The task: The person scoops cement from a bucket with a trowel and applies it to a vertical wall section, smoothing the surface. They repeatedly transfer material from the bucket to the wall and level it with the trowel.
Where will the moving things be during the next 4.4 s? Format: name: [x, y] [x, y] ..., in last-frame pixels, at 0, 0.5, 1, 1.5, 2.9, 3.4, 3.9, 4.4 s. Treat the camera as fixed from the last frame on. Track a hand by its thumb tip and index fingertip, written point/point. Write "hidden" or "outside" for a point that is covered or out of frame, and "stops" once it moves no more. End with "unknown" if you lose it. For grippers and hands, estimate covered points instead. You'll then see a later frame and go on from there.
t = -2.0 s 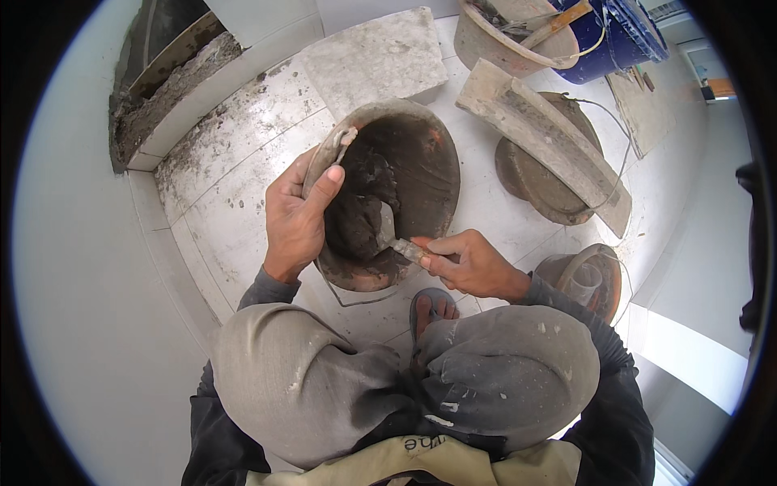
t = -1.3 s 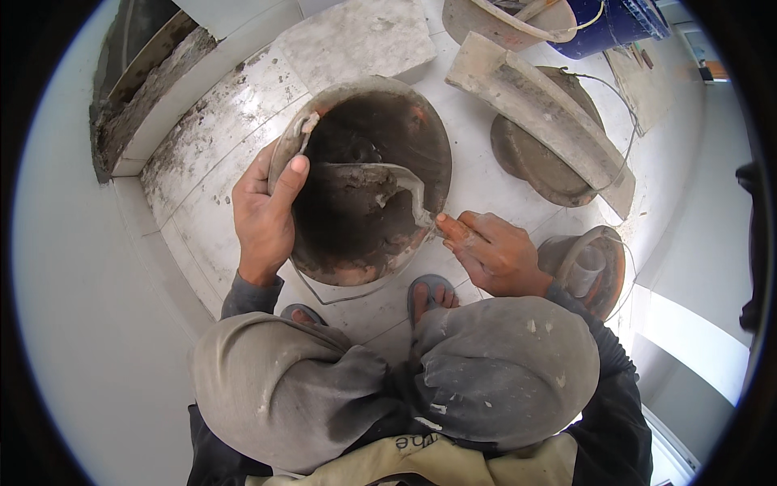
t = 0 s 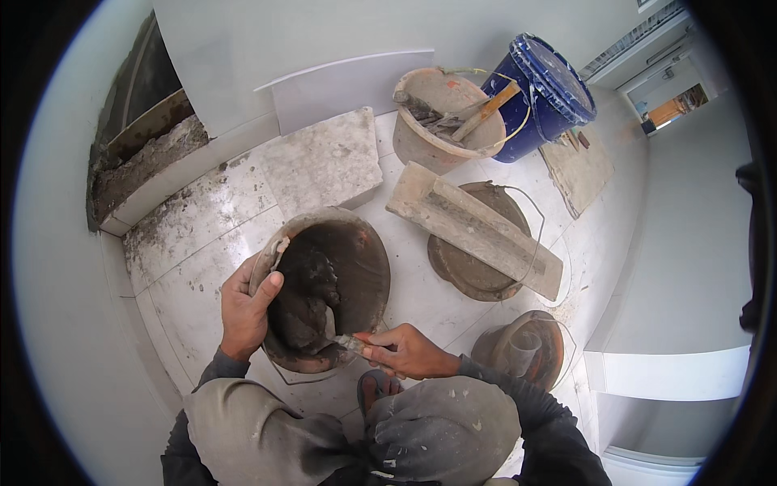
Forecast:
dark cement-coated mortar bucket: [323, 289] [312, 301] [305, 295] hidden hidden hidden hidden hidden
wooden-handled trowel: [333, 334] [397, 302] [297, 205] [139, 144] [156, 138] [150, 119] [155, 115] [156, 129]
left hand: [277, 273]/[278, 248] [282, 270]/[295, 257] [231, 267]/[243, 255] [115, 272]/[119, 264] [115, 297]/[116, 291] unknown
right hand: [365, 352]/[362, 360] [450, 323]/[441, 309] [342, 201]/[350, 197] [158, 140]/[162, 136] [170, 149]/[167, 143] [165, 125]/[161, 126] [162, 123]/[170, 123] [167, 132]/[171, 132]

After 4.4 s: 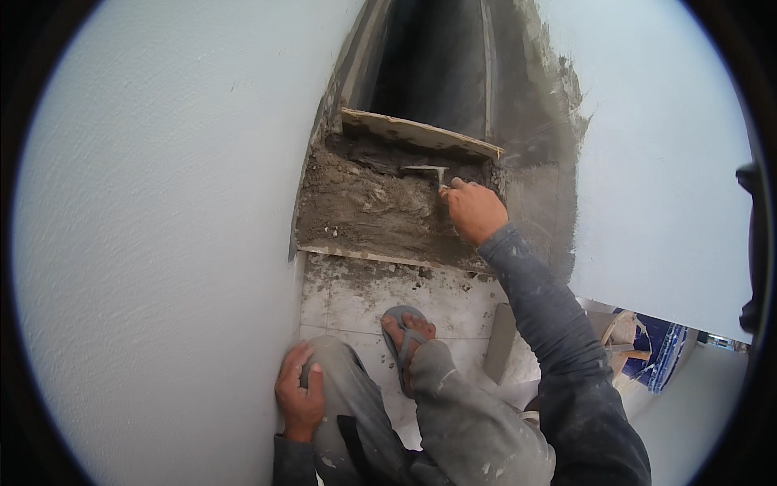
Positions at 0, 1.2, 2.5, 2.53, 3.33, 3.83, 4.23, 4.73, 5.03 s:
wooden-handled trowel: [437, 173] [419, 158] [375, 155] [376, 153] [407, 169] [436, 170] [474, 207] [469, 222] [477, 225]
right hand: [454, 201]/[456, 201] [431, 191]/[422, 180] [392, 181]/[389, 179] [390, 180]/[386, 178] [416, 207]/[420, 207] [452, 199]/[454, 200] [477, 248]/[477, 249] [471, 272]/[474, 248] [486, 264]/[484, 247]

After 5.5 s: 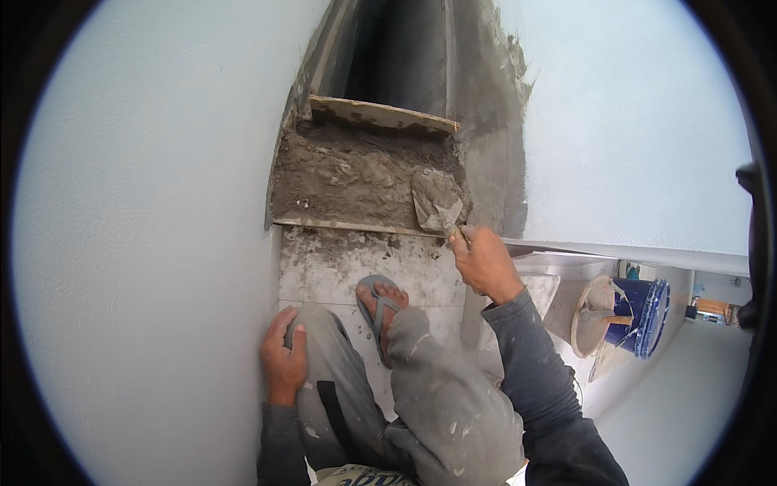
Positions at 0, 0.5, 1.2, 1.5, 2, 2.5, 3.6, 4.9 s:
wooden-handled trowel: [446, 219] [439, 176] [424, 240] [362, 238] [337, 218] [332, 204] [343, 222] [386, 209]
left hand: [298, 328]/[292, 313] [299, 325]/[296, 312] [425, 264]/[443, 269] [371, 251]/[381, 253] [337, 257]/[333, 258] [335, 234]/[324, 242] [341, 272]/[333, 281] [392, 228]/[390, 241]
right hand: [453, 236]/[458, 239] [438, 213]/[442, 198] [456, 292]/[452, 273] [522, 364]/[519, 356] [582, 338]/[581, 333] [580, 317]/[581, 313] [576, 303]/[577, 298] [417, 272]/[413, 246]

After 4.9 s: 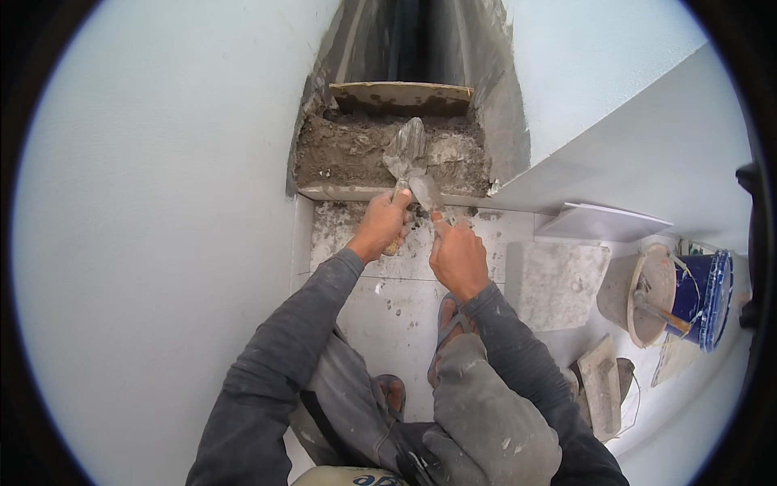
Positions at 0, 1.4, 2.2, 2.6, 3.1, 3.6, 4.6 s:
wooden-handled trowel: [402, 170] [400, 170] [399, 162] [386, 149] [364, 133] [376, 151] [358, 143]
flat metal putty knife: [429, 200] [422, 144] [445, 191] [459, 175] [436, 188] [421, 181] [446, 169]
left hand: [408, 188]/[411, 204] [404, 182]/[406, 199] [392, 178]/[395, 193] [346, 176]/[353, 157] [307, 55]/[308, 63] [336, 67]/[332, 73] [296, 70]/[294, 75]
right hand: [440, 234]/[436, 209] [430, 171]/[428, 157] [465, 218]/[459, 203] [475, 209]/[468, 189] [459, 226]/[449, 204] [449, 216]/[435, 192] [455, 194]/[450, 178]

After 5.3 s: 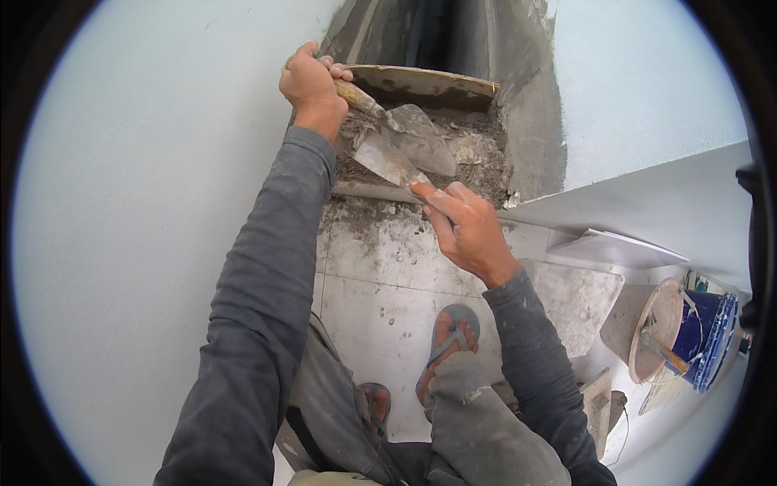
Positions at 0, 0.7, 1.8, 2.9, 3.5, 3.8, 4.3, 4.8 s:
wooden-handled trowel: [391, 120] [379, 112] [347, 124] [359, 128] [356, 132] stops
flat metal putty knife: [403, 174] [435, 149] [422, 147] [443, 167] [421, 161] [393, 150] [404, 155] [403, 147]
left hand: [308, 44]/[309, 53] [296, 28]/[296, 52] [226, 81]/[230, 96] [259, 94]/[263, 105] [253, 108]/[257, 120] stops
right hand: [440, 213]/[427, 191] [453, 198]/[444, 169] [429, 188]/[429, 170] [450, 204]/[446, 188] [423, 189]/[423, 176] [415, 185]/[415, 172] [415, 181]/[413, 170] [415, 165]/[412, 161]

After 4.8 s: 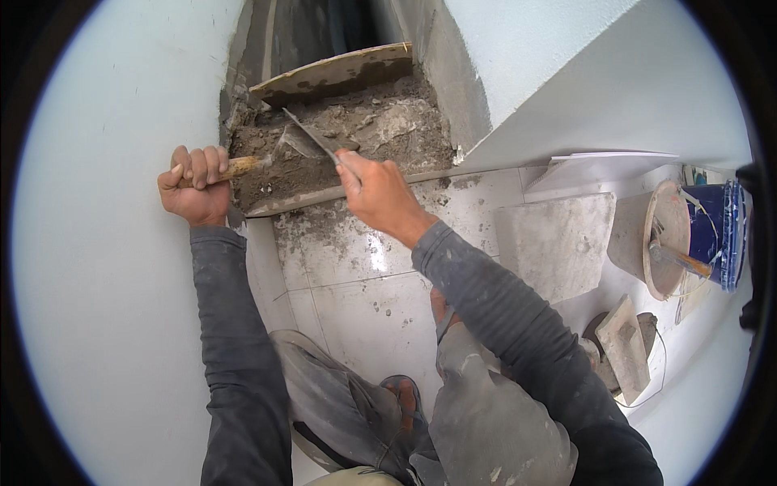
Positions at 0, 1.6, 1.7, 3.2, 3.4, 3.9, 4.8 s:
dark cement-coated mortar bucket: hidden hidden hidden [575, 393] [575, 393] [566, 393] [552, 391]
wooden-handled trowel: [278, 152] [278, 127] [283, 127] [262, 212] [271, 219] outside [567, 397]
flat metal putty knife: [324, 146] [364, 164] [357, 164] [675, 306] [671, 297] hidden hidden
left hand: [178, 173]/[185, 183] [168, 125]/[171, 130] [170, 123]/[172, 128] [132, 246]/[141, 252] [135, 264]/[136, 270] unknown
right hand: [341, 159]/[341, 155] [392, 197]/[375, 174] [390, 197]/[372, 175] [673, 318]/[673, 313] [679, 301]/[681, 298] unknown

